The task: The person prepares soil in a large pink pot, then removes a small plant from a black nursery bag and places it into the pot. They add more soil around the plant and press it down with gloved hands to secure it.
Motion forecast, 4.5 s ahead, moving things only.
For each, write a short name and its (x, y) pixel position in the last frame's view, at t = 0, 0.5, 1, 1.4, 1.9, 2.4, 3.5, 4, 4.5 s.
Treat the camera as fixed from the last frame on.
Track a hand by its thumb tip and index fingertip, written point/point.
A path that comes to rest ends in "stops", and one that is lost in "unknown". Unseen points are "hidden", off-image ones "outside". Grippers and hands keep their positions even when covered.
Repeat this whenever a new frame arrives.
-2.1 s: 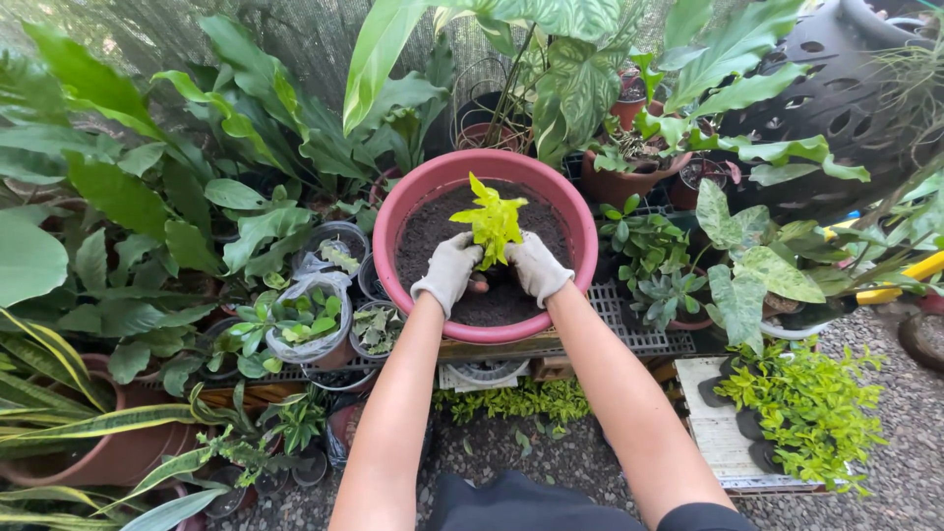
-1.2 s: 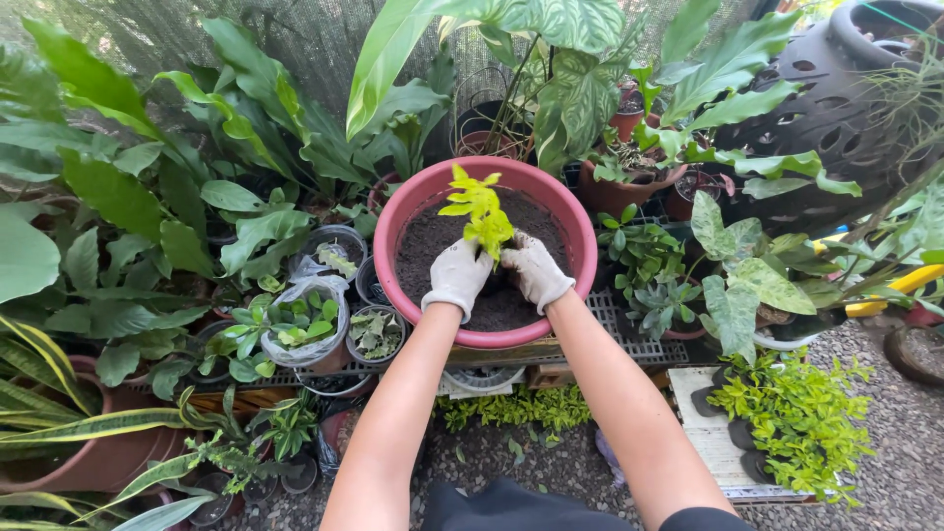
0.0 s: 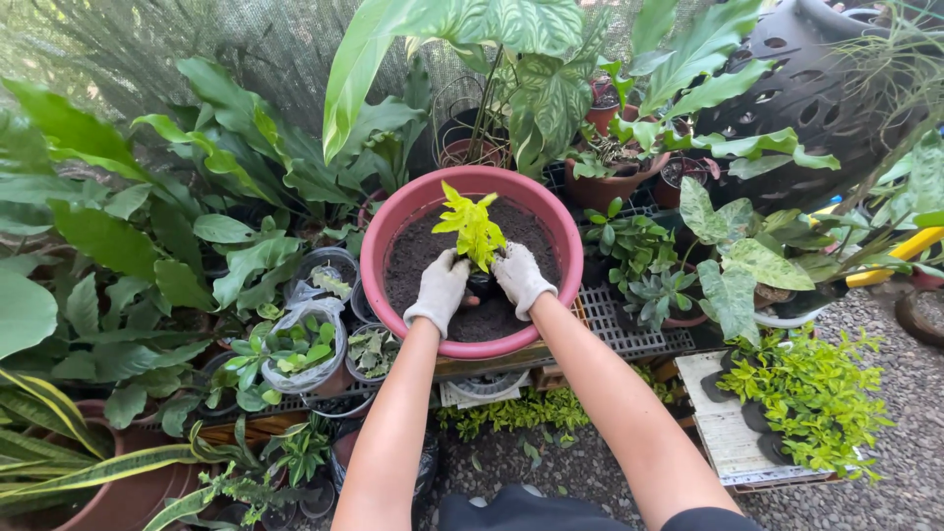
yellow-green seedling in black nursery bag: (475, 240) (471, 244) (469, 251) (468, 251) (465, 251) (471, 245) (471, 239) (464, 237) (483, 192)
left hand: (466, 262)/(468, 252) (461, 259)/(468, 259) (462, 271)/(470, 258) (462, 264)/(472, 255) (458, 261)/(460, 256) (443, 263)/(446, 243) (485, 286)/(479, 257) (453, 254)/(444, 245) (426, 253)/(472, 238)
right hand: (489, 256)/(481, 252) (489, 256)/(484, 251) (476, 261)/(467, 254) (474, 263)/(467, 257) (482, 272)/(475, 252) (502, 273)/(491, 243) (477, 286)/(487, 254) (464, 293)/(480, 248) (456, 260)/(472, 200)

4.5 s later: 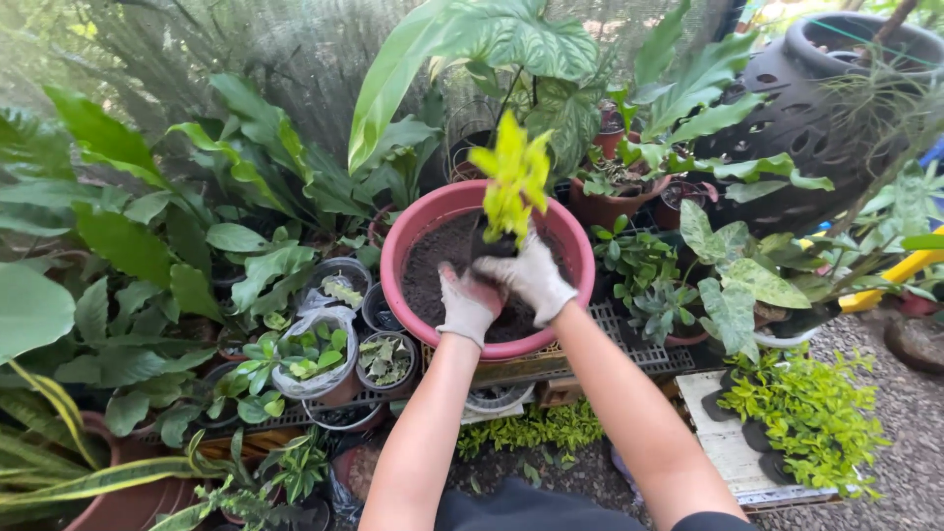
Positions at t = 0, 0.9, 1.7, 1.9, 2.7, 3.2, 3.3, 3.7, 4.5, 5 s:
yellow-green seedling in black nursery bag: (507, 199) (464, 227) (477, 236) (470, 230) (505, 203) (508, 206) (509, 190) (498, 227) (492, 217) (485, 226)
left hand: (444, 261)/(489, 248) (456, 266)/(475, 256) (450, 267)/(466, 262) (446, 269)/(463, 261) (450, 265)/(481, 258) (449, 263)/(492, 247) (444, 276)/(479, 266) (466, 256)/(495, 247) (452, 254)/(486, 240) (461, 259)/(486, 246)
right hand: (480, 262)/(496, 207) (465, 285)/(474, 235) (477, 269)/(488, 255) (472, 273)/(486, 247) (476, 260)/(509, 222) (474, 268)/(503, 231) (477, 259)/(510, 217) (470, 282)/(498, 247) (465, 280)/(494, 237) (469, 285)/(500, 235)

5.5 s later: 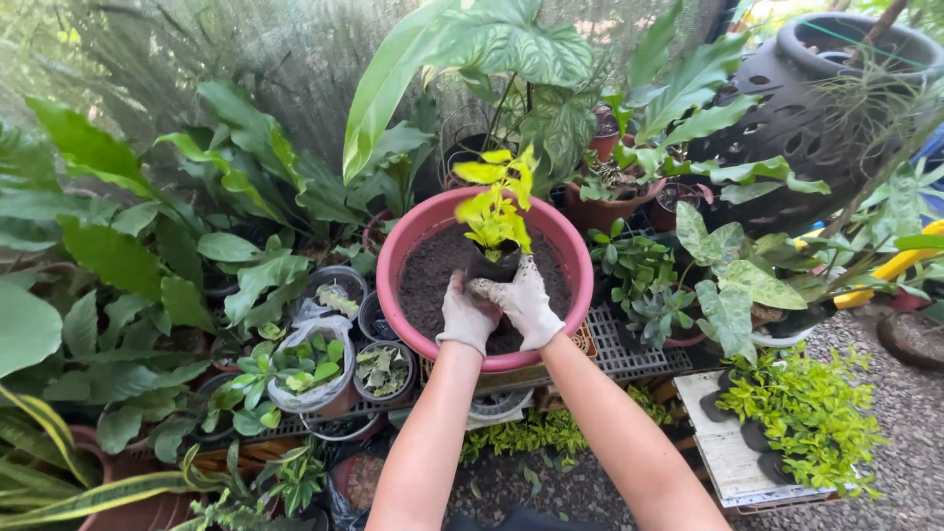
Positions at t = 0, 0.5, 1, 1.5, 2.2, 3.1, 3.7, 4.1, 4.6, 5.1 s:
yellow-green seedling in black nursery bag: (496, 224) (518, 228) (669, 291) (606, 320) (603, 323) (618, 278) stops
left hand: (459, 270)/(480, 259) (477, 262)/(509, 256) (636, 322)/(621, 304) (595, 337)/(591, 343) (600, 330)/(589, 335) (458, 305)/(457, 287) (422, 305)/(419, 283) (407, 287)/(407, 273) (414, 293)/(415, 277) (388, 275)/(379, 249)
right hand: (474, 285)/(495, 246) (495, 296)/(533, 254) (625, 334)/(654, 310) (610, 359)/(632, 337) (604, 353)/(603, 336) (498, 396)/(479, 336) (451, 366)/(420, 340) (437, 250)/(436, 225) (438, 284)/(434, 256) (394, 285)/(382, 272)

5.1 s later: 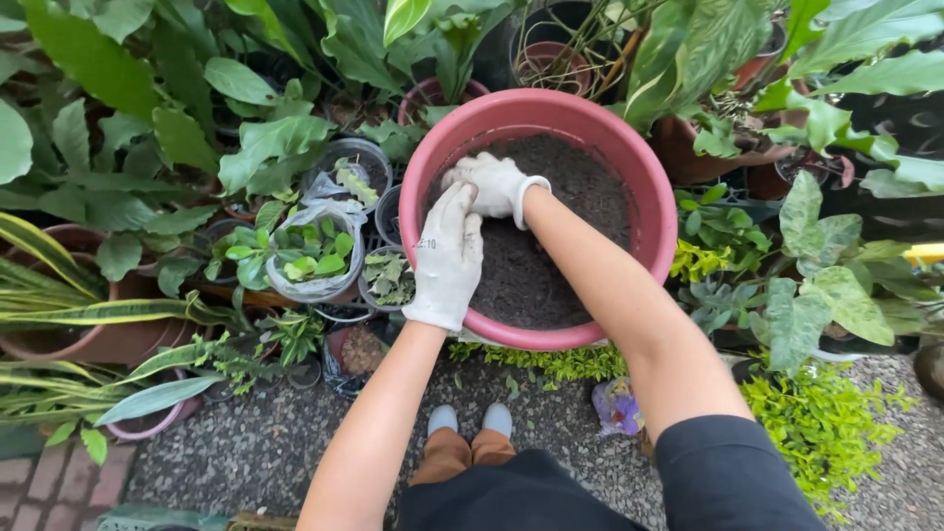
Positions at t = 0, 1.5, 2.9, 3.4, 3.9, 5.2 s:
left hand: (473, 219)/(471, 188) (499, 244)/(509, 236) (503, 249)/(511, 233) (391, 205)/(394, 199) (423, 211)/(417, 215) (542, 243)/(547, 227)
right hand: (463, 207)/(452, 185) (589, 298)/(558, 293) (535, 262)/(542, 235) (532, 265)/(543, 239) (537, 267)/(542, 247) (585, 194)/(583, 185)

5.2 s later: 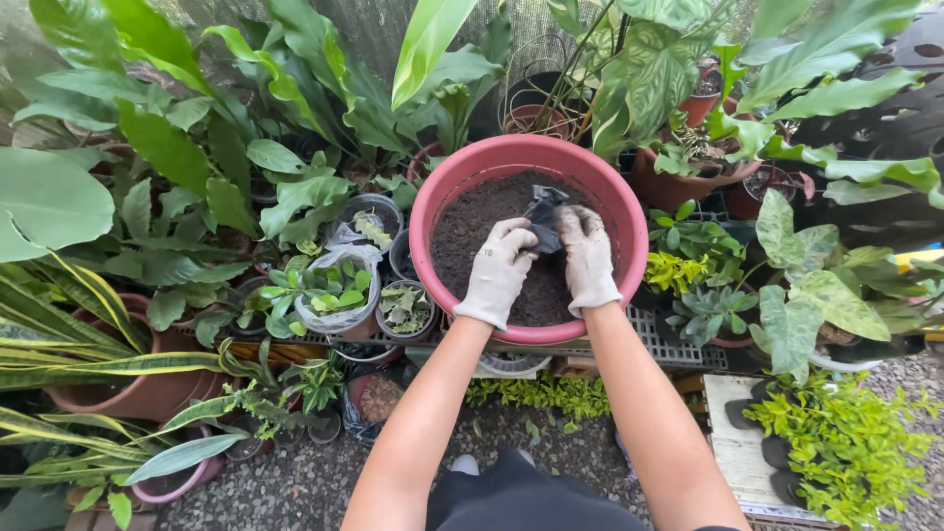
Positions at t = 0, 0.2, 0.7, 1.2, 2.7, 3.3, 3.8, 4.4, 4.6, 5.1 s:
small black plastic nursery bag: (546, 221) (550, 221) (510, 204) (521, 221) (515, 223) (531, 226) (495, 201) (533, 224) (547, 220) (533, 225)
left hand: (530, 257)/(533, 242) (525, 248)/(527, 235) (509, 227)/(490, 222) (508, 228)/(515, 230) (530, 235)/(504, 213) (537, 257)/(554, 237) (486, 214)/(480, 189) (520, 234)/(531, 213) (535, 236)/(546, 216) (538, 228)/(541, 192)
right hand: (566, 215)/(565, 209) (568, 219)/(570, 214) (561, 221)/(560, 215) (535, 236)/(539, 224) (533, 237)/(537, 226) (555, 231)/(566, 203) (506, 256)/(534, 216) (561, 229)/(562, 217) (553, 203)/(551, 186) (536, 206)/(532, 192)

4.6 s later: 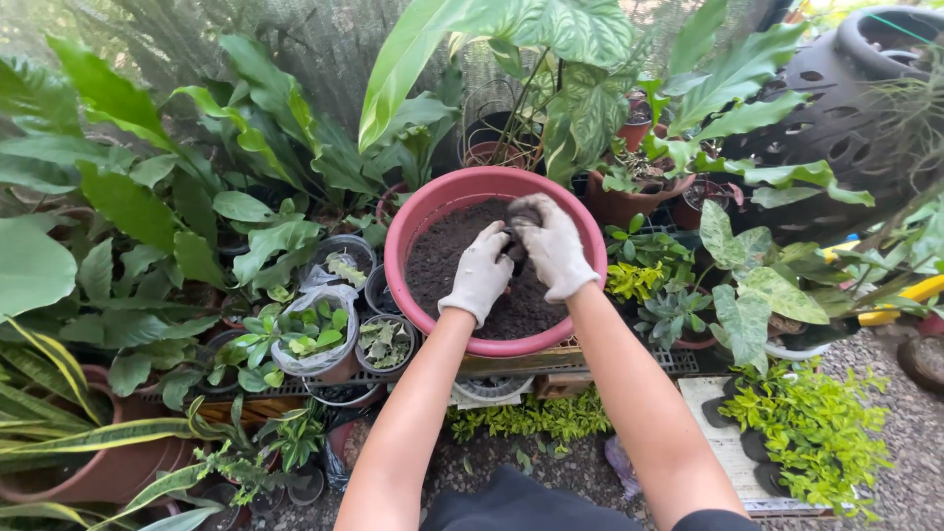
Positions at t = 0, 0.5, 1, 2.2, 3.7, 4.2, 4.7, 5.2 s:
small black plastic nursery bag: (515, 242) (502, 247) (488, 252) (490, 244) (457, 260) (491, 270) (489, 264) (486, 258)
left hand: (505, 258)/(513, 239) (507, 249)/(506, 217) (482, 257)/(485, 233) (497, 251)/(501, 229) (449, 250)/(461, 241) (488, 263)/(499, 252) (485, 262)/(494, 242) (485, 255)/(497, 235)
right hand: (517, 225)/(514, 209) (503, 228)/(497, 216) (514, 288)/(512, 269) (489, 220)/(484, 211) (480, 345)/(463, 316) (517, 229)/(514, 213) (489, 229)/(485, 212) (503, 267)/(489, 261)

